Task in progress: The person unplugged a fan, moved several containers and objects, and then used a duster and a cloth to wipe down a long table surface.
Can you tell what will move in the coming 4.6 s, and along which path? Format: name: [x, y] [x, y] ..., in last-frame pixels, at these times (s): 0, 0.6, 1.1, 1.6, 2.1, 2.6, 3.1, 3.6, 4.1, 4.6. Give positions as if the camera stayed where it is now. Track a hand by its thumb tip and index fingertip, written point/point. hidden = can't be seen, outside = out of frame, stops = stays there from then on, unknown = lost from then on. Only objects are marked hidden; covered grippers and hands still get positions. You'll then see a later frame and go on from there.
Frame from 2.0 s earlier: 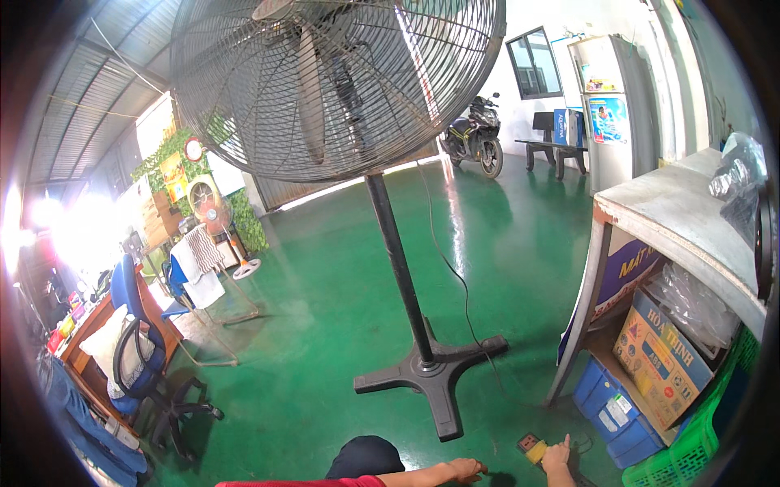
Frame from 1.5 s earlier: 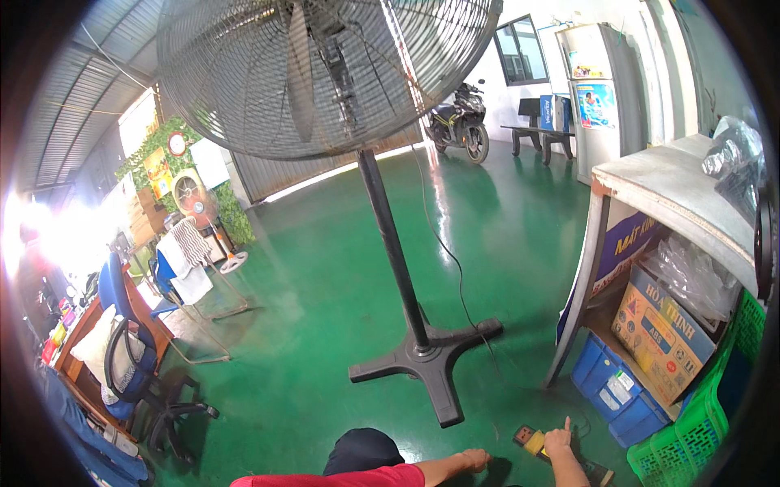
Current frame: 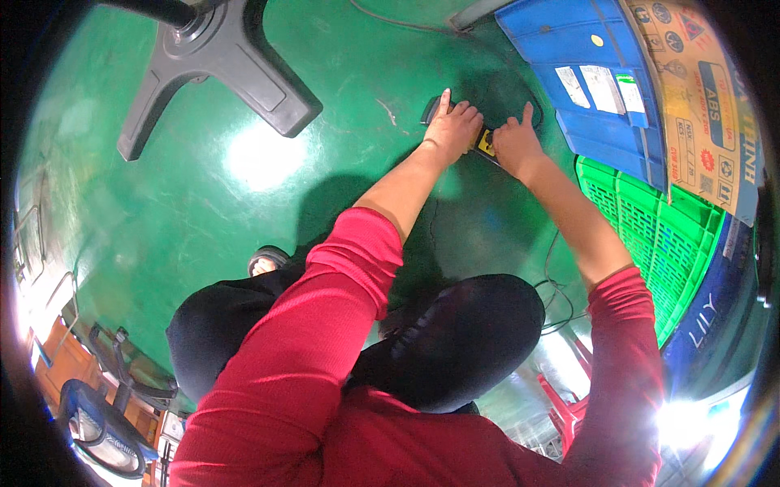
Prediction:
left hand: [464, 134]/[478, 114] [463, 141]/[479, 113] [420, 115]/[439, 82] [295, 242]/[276, 192] [342, 198]/[333, 163] [321, 280]/[345, 253] outside outside [639, 470]/[644, 455] [669, 449]/[671, 439]
right hand: [502, 146]/[506, 141] [506, 139]/[509, 137] [496, 137]/[498, 128] [506, 178]/[530, 145] [505, 137]/[523, 117] [501, 223]/[502, 204] [573, 446]/[567, 433] outside/[546, 486] [576, 473]/[577, 466] [601, 460]/[602, 453]

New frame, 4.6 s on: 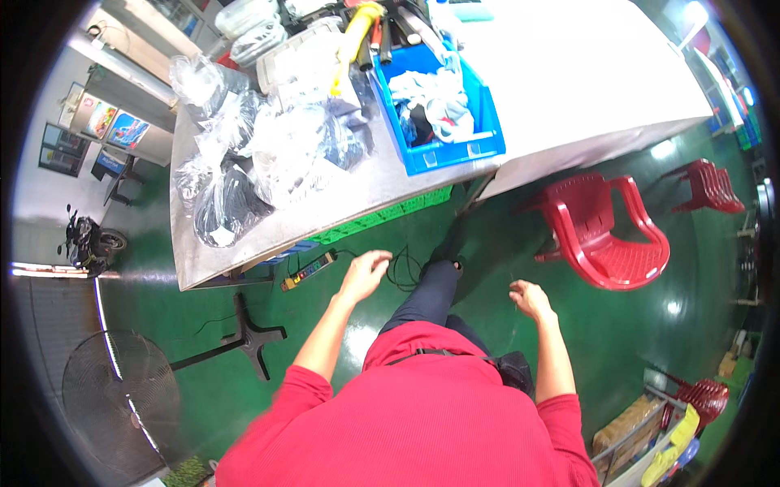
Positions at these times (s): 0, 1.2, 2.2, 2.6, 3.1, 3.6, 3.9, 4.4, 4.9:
clear zip bag of metal parts: hidden [450, 21] [457, 9] [457, 8] [449, 14] [471, 9] [457, 6] stops
blue spray bottle with white trigger: [446, 27] [446, 27] [446, 27] [446, 27] [441, 27] [462, 13] [490, 37] [488, 43] [482, 33]
left hand: [385, 264]/[387, 256] [403, 85]/[401, 79] [409, 75]/[408, 72] [439, 20]/[425, 15] [449, 20]/[433, 20] [472, 9]/[452, 4] [503, 34]/[480, 21] [508, 40]/[483, 24] [502, 30]/[474, 13]
right hand: [512, 294]/[513, 286] [470, 93]/[469, 100] outside outside [460, 43]/[449, 21] [484, 35]/[491, 41] [453, 47]/[456, 56] [429, 49]/[439, 45] [438, 31]/[438, 30]

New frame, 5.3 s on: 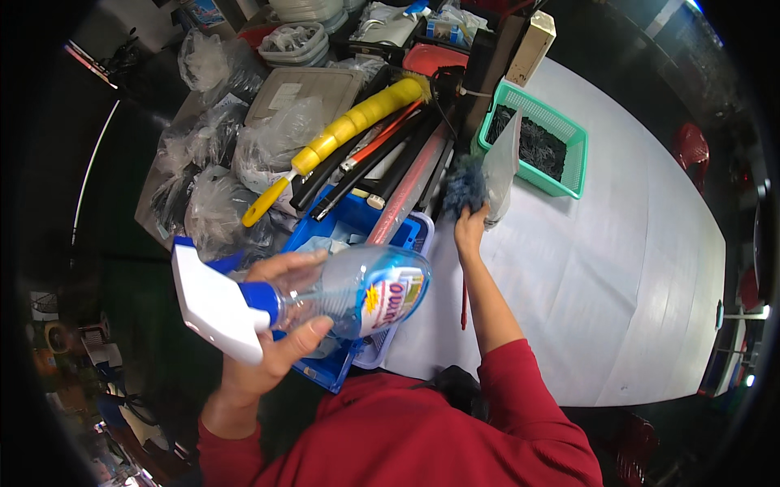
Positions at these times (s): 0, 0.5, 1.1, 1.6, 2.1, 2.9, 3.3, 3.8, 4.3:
blue spray bottle with white trigger: [323, 296] [352, 208] [473, 158] [462, 160] [465, 166] [470, 147] stops
multicolored feather duster: [466, 183] [474, 233] [487, 349] [560, 342] [452, 378] [539, 400] [535, 387] [535, 311] [613, 241]
mint green basket of black clips: [536, 141] [536, 141] [536, 141] [536, 141] [536, 141] [536, 141] [536, 141] [536, 146] [554, 148]
left hand: [330, 326]/[303, 255] [362, 191]/[348, 147] [484, 137]/[463, 117] [468, 136]/[450, 118] [470, 135]/[449, 127] [465, 170]/[442, 160] [488, 236]/[473, 226] [537, 156]/[527, 165] [551, 169]/[550, 168]
right hand: [467, 204]/[486, 199] [477, 278]/[489, 267] [477, 416]/[482, 403] [534, 401]/[532, 396] [483, 426]/[481, 413] [485, 425]/[489, 419] [494, 425]/[503, 416] [542, 385]/[545, 370] [592, 305]/[598, 297]

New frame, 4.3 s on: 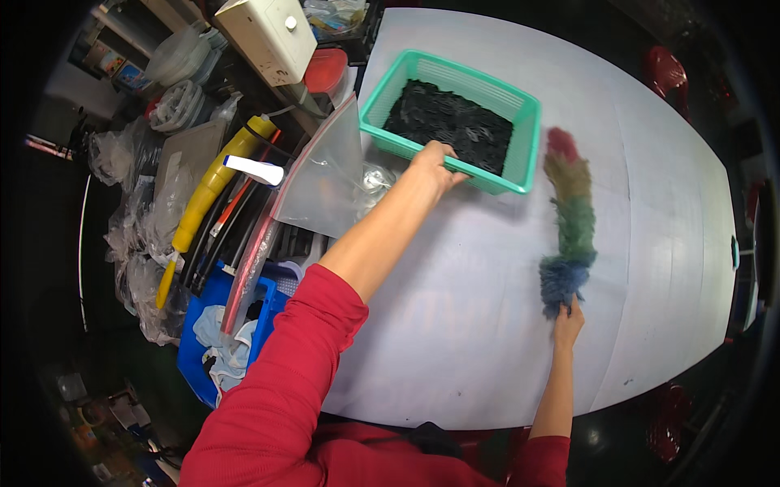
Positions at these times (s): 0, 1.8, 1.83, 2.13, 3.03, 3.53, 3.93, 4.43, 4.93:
multicolored feather duster: [570, 222] [450, 34] [480, 30] [469, 39] [620, 133] [510, 139] [635, 379] [594, 382] [363, 376]
mint green basket of black clips: [451, 122] [434, 103] [443, 101] [429, 101] [432, 117] stops
left hand: [450, 152]/[452, 150] [445, 147]/[438, 145] [444, 146]/[438, 145] [431, 148]/[428, 146] [434, 155]/[432, 161] [506, 273]/[505, 260] [398, 332]/[414, 330] [364, 425]/[380, 420] [314, 457]/[329, 455]
right hand: [564, 302]/[571, 290] [513, 140]/[516, 135] [515, 136]/[517, 132] [521, 95]/[524, 96] [616, 165]/[614, 170] [531, 204]/[535, 196] [614, 381]/[606, 382] [545, 419]/[547, 414] [414, 438]/[414, 424]

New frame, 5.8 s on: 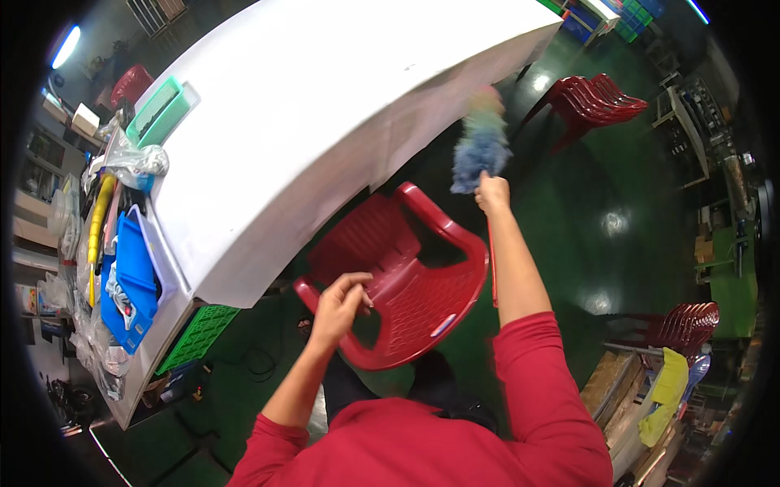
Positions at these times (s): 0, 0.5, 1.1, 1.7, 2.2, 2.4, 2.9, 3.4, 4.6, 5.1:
multicolored feather duster: [483, 140] [373, 100] [553, 61] [421, 2] [486, 16] outside outside [308, 23] outside [542, 21]
left hand: [357, 289]/[368, 280] [394, 268]/[394, 258] [420, 200]/[416, 195] [478, 58]/[474, 55] [406, 46]/[402, 45] [369, 30]/[367, 30] [354, 19]/[352, 17] [347, 37]/[340, 33] stops
right hand: [472, 168]/[470, 181] [420, 171]/[417, 171] [537, 79]/[538, 81] [463, 38]/[456, 37] [505, 40]/[506, 42] [473, 17]/[474, 19] [435, 3]/[433, 5] [330, 14]/[323, 17] outside [538, 32]/[535, 30]

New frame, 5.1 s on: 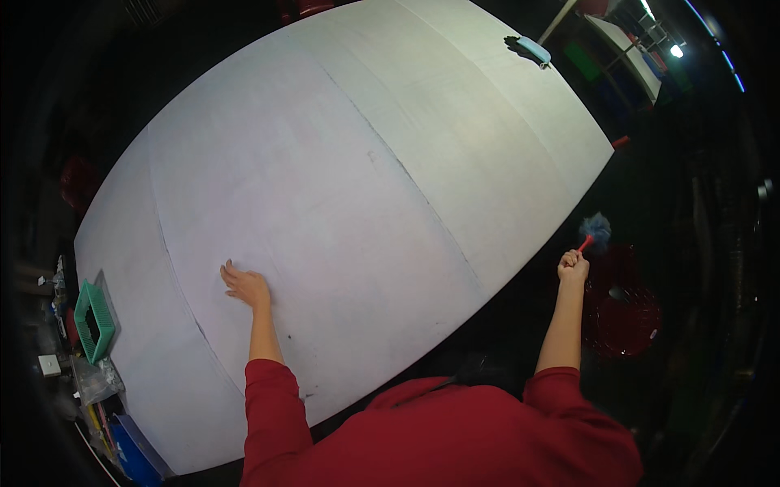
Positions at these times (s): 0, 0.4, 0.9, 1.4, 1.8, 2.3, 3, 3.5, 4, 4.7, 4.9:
multicolored feather duster: [595, 231] [237, 242] [609, 199] [473, 261] [612, 157] [578, 100] [623, 77] [605, 97] [581, 70] [544, 36] [532, 32]
left hand: [249, 273]/[233, 260] [325, 313]/[304, 295] [354, 357]/[334, 341] [498, 260]/[502, 236] [508, 187]/[506, 165] [538, 159]/[536, 142] [565, 158]/[559, 147] [562, 160]/[553, 154] [570, 120]/[562, 120] [548, 84]/[543, 89] [540, 87]/[536, 94]
right hand: [576, 252]/[573, 252] [354, 273]/[345, 263] [591, 266]/[590, 260] [552, 306]/[547, 297] [622, 237]/[619, 231] [606, 156]/[602, 150] [650, 123]/[645, 118] [626, 117]/[627, 121] [610, 123]/[611, 124] [564, 45]/[566, 45] [554, 41]/[555, 41]

